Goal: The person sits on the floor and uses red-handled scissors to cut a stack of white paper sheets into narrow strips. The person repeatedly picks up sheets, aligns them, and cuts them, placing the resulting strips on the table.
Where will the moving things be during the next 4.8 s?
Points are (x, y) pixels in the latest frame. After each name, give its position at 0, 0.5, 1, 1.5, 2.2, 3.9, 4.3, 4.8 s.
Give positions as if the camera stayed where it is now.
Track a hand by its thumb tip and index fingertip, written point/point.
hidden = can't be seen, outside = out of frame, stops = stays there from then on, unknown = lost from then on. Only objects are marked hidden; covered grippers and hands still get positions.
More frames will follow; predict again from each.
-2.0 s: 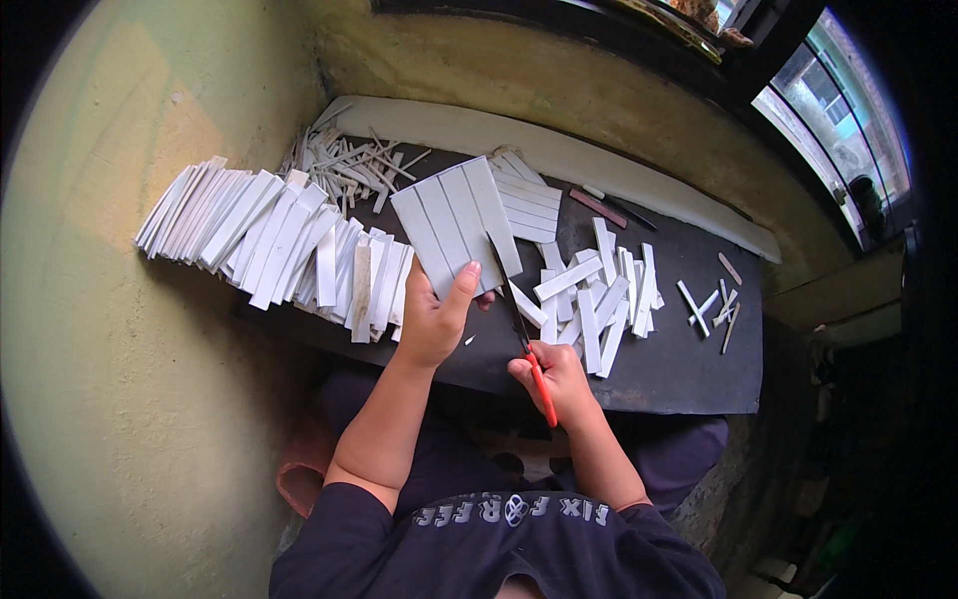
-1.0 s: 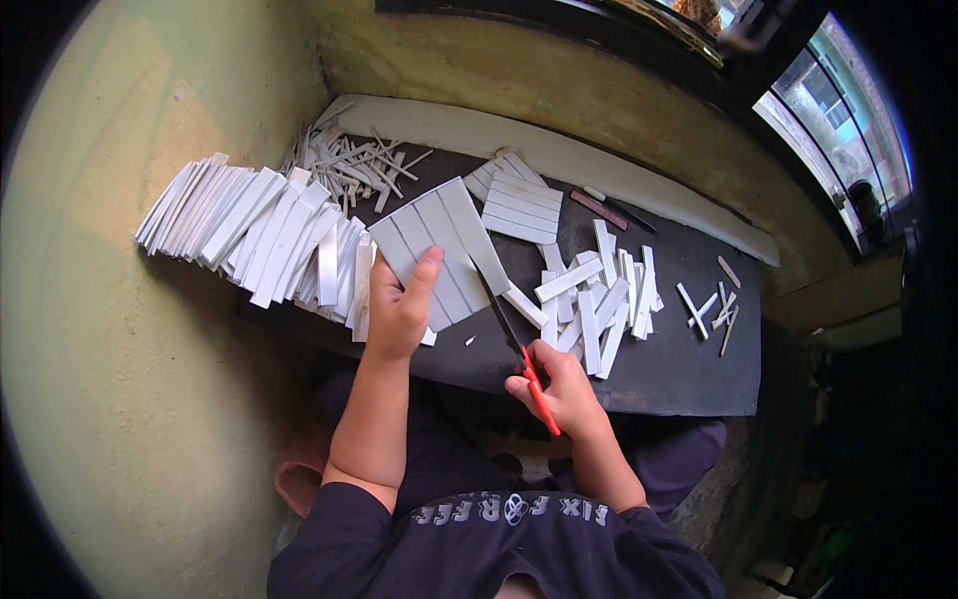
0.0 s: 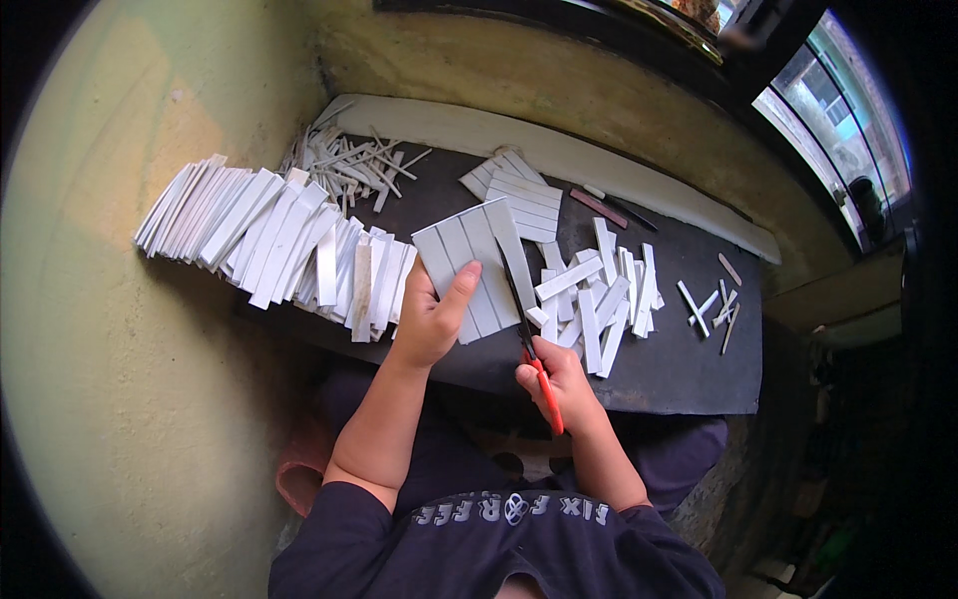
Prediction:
lined white paper sheet stack: (473, 268) (470, 266) (468, 265) (462, 276) (484, 293) (477, 288) (488, 298) (485, 294)

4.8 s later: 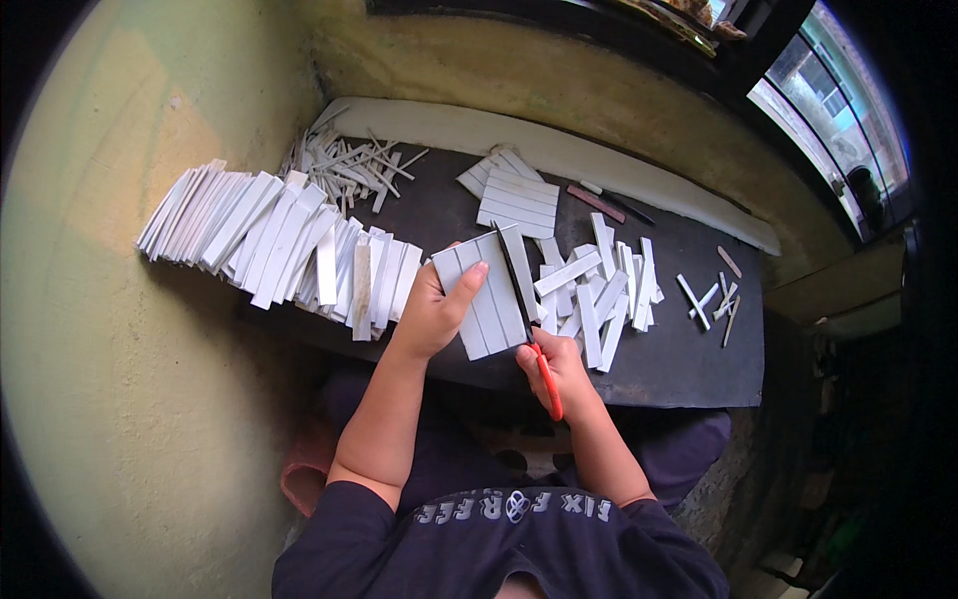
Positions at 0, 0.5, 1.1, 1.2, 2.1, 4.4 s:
lined white paper sheet stack: (484, 291) (486, 288) (493, 284) (478, 253) (469, 234) (466, 229)
left hand: (485, 265)/(492, 265) (485, 270)/(494, 263) (500, 309)/(492, 262) (485, 284)/(473, 241) (478, 270)/(468, 248) (479, 264)/(468, 230)
right hand: (512, 350)/(529, 364) (511, 345)/(528, 363) (523, 335)/(529, 357) (520, 342)/(530, 359) (522, 388)/(518, 364) (506, 378)/(529, 370)

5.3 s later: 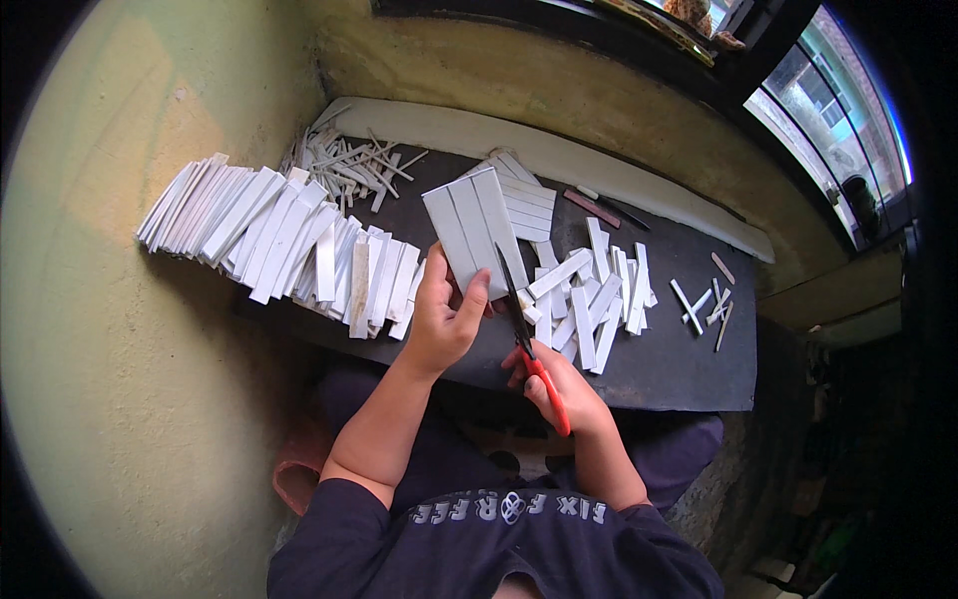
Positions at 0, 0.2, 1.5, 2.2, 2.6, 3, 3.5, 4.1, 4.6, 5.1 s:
lined white paper sheet stack: (474, 235) (476, 236) (464, 232) (456, 236) (435, 254) (443, 258) (473, 272) (474, 272) (469, 270) (466, 271)
left hand: (486, 275)/(472, 243) (488, 276)/(477, 244) (479, 268)/(469, 241) (453, 254)/(447, 228) (425, 246)/(419, 217) (434, 251)/(423, 228) (468, 265)/(456, 241) (469, 264)/(458, 238) (466, 262)/(455, 236) (443, 254)/(428, 222)
right hand: (518, 384)/(515, 365) (516, 382)/(517, 366) (497, 370)/(527, 369) (493, 362)/(526, 370) (494, 382)/(525, 374) (508, 388)/(519, 377) (512, 381)/(521, 376) (502, 373)/(527, 375) (494, 370)/(527, 376) (490, 373)/(525, 376)

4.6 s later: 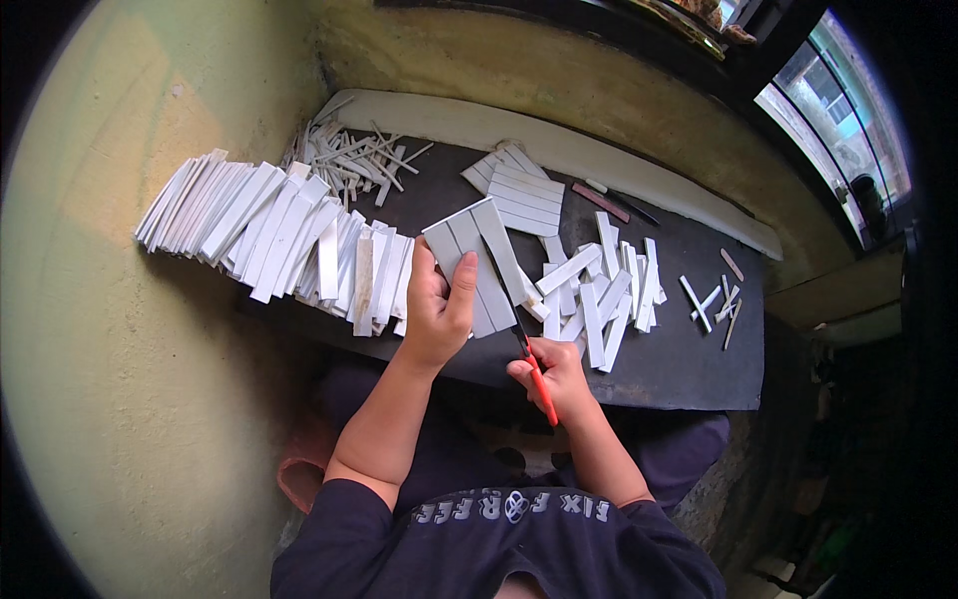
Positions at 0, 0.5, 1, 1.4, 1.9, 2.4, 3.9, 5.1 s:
red-handled scissors: (528, 353) (526, 354) (543, 357) (546, 356) (542, 353) (538, 346) (551, 330) (534, 361)
lined white paper sheet stack: (476, 267) (473, 268) (507, 294) (511, 296) (508, 293) (500, 288) (513, 278) (479, 231)
left hand: (473, 258)/(462, 232) (449, 250)/(433, 217) (490, 272)/(477, 236) (498, 275)/(484, 240) (493, 273)/(480, 237) (488, 263)/(474, 232) (510, 298)/(475, 221) (482, 265)/(448, 226)
right hand: (501, 368)/(534, 374) (497, 371)/(532, 374) (522, 371)/(531, 370) (523, 367)/(534, 368) (516, 360)/(525, 366) (513, 353)/(528, 367) (539, 328)/(536, 359) (512, 389)/(533, 372)

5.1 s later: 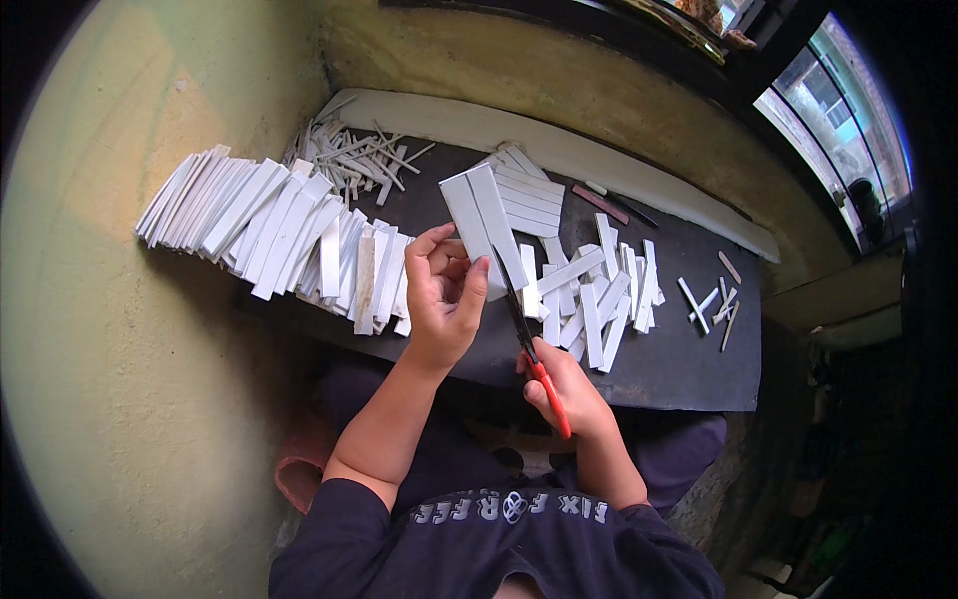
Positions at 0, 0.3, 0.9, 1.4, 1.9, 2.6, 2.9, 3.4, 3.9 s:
lined white paper sheet stack: (482, 231) (480, 230) (476, 228) (464, 233) (472, 259) (503, 274) (506, 278) (503, 277) (498, 275)
left hand: (484, 264)/(450, 225) (481, 261)/(450, 225) (478, 259)/(447, 221) (463, 258)/(432, 219) (457, 261)/(416, 211) (488, 276)/(455, 220) (497, 282)/(466, 228) (489, 273)/(458, 220) (484, 272)/(456, 221)
right hand: (513, 389)/(533, 372) (509, 383)/(538, 373) (499, 381)/(536, 372) (496, 375)/(534, 374) (507, 401)/(542, 391) (521, 396)/(530, 385) (521, 387)/(528, 383) (512, 377)/(530, 383) (505, 375)/(532, 382)

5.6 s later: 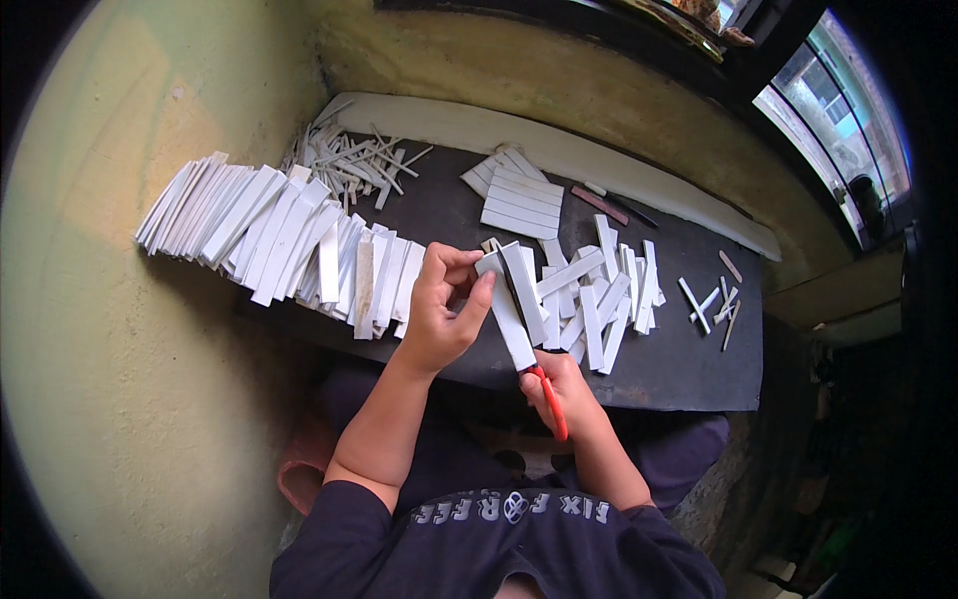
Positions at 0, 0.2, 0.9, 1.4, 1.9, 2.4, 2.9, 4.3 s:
red-handled scissors: (537, 368) (536, 364) (533, 359) (542, 354) (533, 349) (565, 361) (652, 319) (669, 314)
lined white paper sheet stack: (506, 311) (504, 308) (497, 304) (514, 319) (504, 311) (509, 296) (553, 315) (573, 305)
left hand: (491, 279)/(474, 258) (491, 277)/(471, 259) (481, 267)/(466, 252) (501, 282)/(488, 266) (492, 276)/(483, 257) (499, 266)/(490, 250) (543, 287)/(537, 266) (509, 220)/(464, 207)
right hand: (514, 381)/(527, 383) (513, 373)/(526, 380) (507, 366)/(527, 380) (526, 370)/(534, 381) (512, 363)/(529, 378) (546, 379)/(567, 387) (639, 329)/(639, 343) (654, 320)/(640, 332)

